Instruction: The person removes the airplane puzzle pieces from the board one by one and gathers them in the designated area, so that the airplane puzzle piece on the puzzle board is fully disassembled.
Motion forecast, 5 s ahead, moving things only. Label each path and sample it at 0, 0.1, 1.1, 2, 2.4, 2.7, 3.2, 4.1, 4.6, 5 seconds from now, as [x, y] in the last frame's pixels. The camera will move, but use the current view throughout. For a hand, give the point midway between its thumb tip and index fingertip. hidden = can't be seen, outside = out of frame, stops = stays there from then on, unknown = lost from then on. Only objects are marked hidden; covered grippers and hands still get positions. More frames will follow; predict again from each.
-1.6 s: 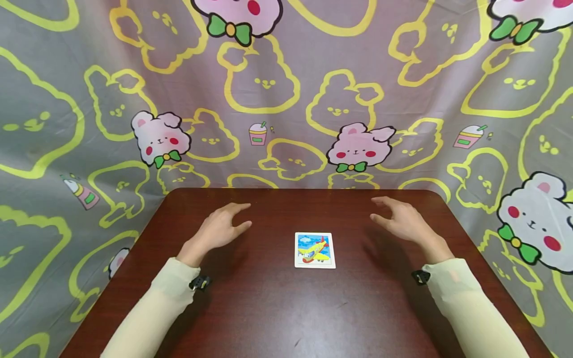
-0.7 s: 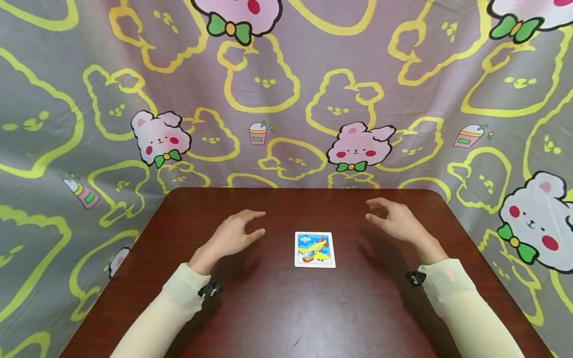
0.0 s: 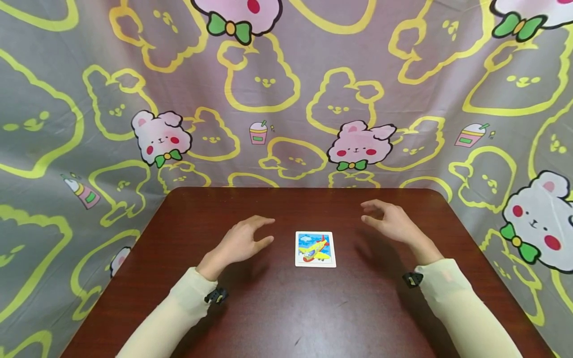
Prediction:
left hand: [273, 231] [275, 232] [291, 245] [301, 255] [303, 258] [303, 260] [304, 264] [309, 267] stops
right hand: [362, 212] [361, 213] [350, 218] [338, 222] [333, 224] [329, 226] [322, 230] [312, 233] [307, 233] [306, 233]

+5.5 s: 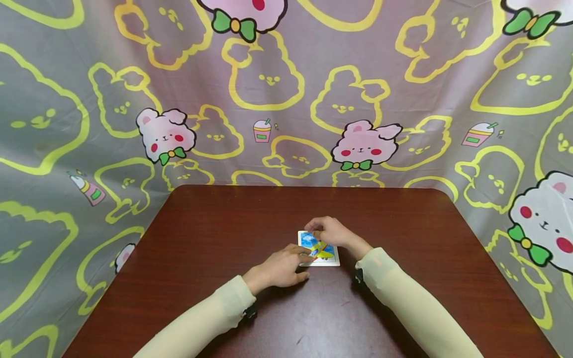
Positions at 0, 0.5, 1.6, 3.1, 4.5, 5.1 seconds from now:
blue puzzle piece with white cloud: [306, 238] [307, 238] [307, 236] [316, 234] [344, 232] [345, 234]
right hand: [309, 233] [308, 233] [308, 234] [317, 231] [345, 229] [347, 230]

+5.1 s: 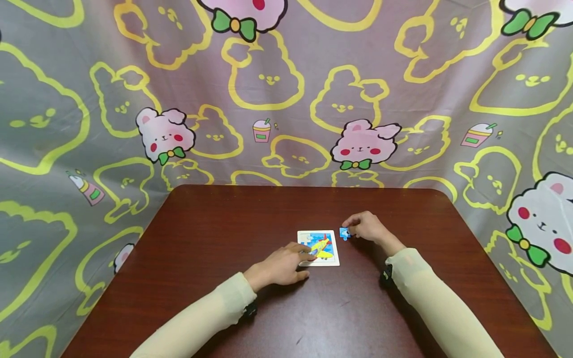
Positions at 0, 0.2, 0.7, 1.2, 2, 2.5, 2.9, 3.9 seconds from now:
right hand: [347, 230] [347, 230] [339, 228] [327, 230] [318, 232] stops

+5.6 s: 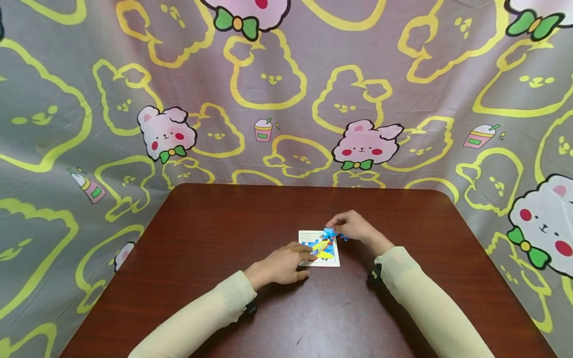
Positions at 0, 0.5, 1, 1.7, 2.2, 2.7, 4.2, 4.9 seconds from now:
blue sky puzzle piece: [329, 233] [341, 232] [354, 231] [360, 232] [361, 234] [361, 235] hidden hidden
right hand: [330, 229] [342, 228] [355, 228] [362, 229] [364, 229] [356, 227] [322, 239] [321, 239]

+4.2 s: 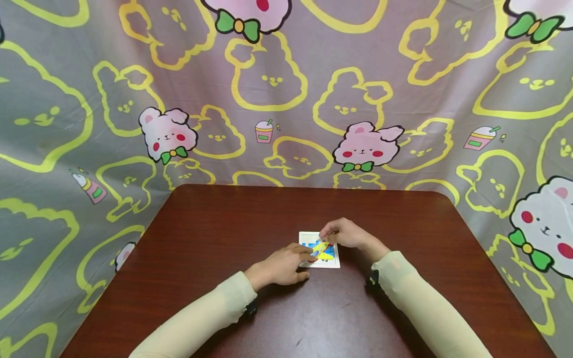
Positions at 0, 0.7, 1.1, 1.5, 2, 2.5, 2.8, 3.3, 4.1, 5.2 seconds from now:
right hand: [323, 240] [321, 240] [322, 239] [326, 235] [326, 240] [327, 242] [328, 242] [327, 243] [326, 240] [334, 234]

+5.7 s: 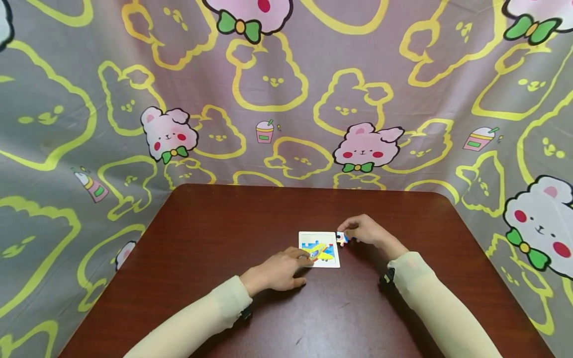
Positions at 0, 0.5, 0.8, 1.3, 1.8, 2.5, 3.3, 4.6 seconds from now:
puzzle piece with red airplane tail: [342, 238] [355, 235] [361, 234] [370, 233] [376, 235] [378, 236] [378, 238] hidden
right hand: [342, 233] [356, 231] [362, 229] [370, 229] [376, 230] [379, 231] [367, 227] [334, 233]

